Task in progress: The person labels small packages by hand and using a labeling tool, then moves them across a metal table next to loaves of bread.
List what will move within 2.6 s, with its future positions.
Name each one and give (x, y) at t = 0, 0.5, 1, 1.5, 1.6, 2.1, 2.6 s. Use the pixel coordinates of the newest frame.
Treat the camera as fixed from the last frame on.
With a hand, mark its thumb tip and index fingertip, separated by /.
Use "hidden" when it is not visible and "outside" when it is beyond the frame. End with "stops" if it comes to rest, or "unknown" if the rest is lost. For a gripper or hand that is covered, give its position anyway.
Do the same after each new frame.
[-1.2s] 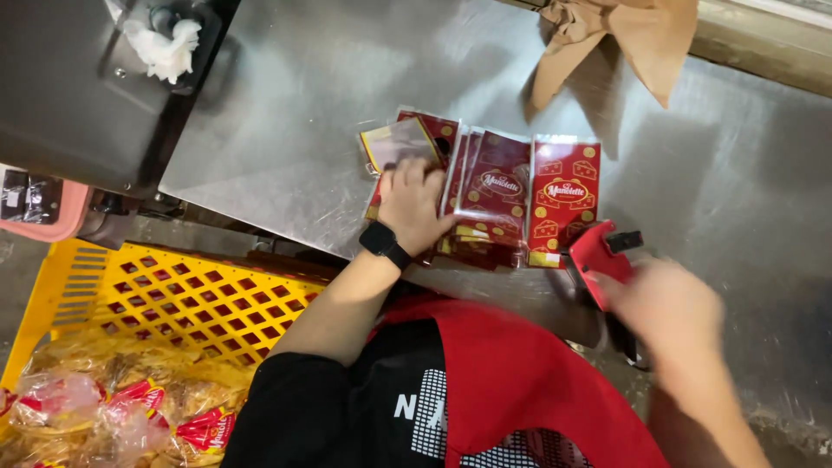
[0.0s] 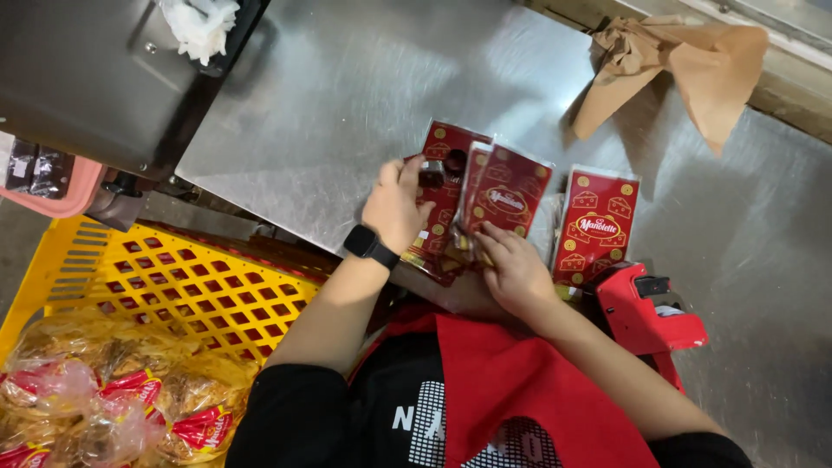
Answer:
red labeling gun: (642, 316) (642, 316) (649, 291) (651, 316) (659, 313) (782, 401) (688, 372)
loose stack of red packets: (504, 198) (473, 191) (482, 202) (528, 186) stops
neat stack of red packets: (595, 229) (595, 229) (595, 229) (608, 221) (606, 213) (589, 201) (593, 206)
small dark ink bottle: (432, 173) (424, 170) (466, 191) (506, 181) stops
left hand: (430, 204)/(421, 162) (423, 186)/(422, 163) (458, 213)/(460, 167) (580, 291)/(581, 274) (584, 288)/(586, 268) (590, 274)/(584, 270) (603, 258)/(592, 259)
right hand: (491, 265)/(482, 230) (455, 267)/(448, 229) (609, 307)/(616, 287) (634, 376)/(682, 362) (629, 377)/(662, 369) (710, 439)/(707, 405) (657, 416)/(667, 398)

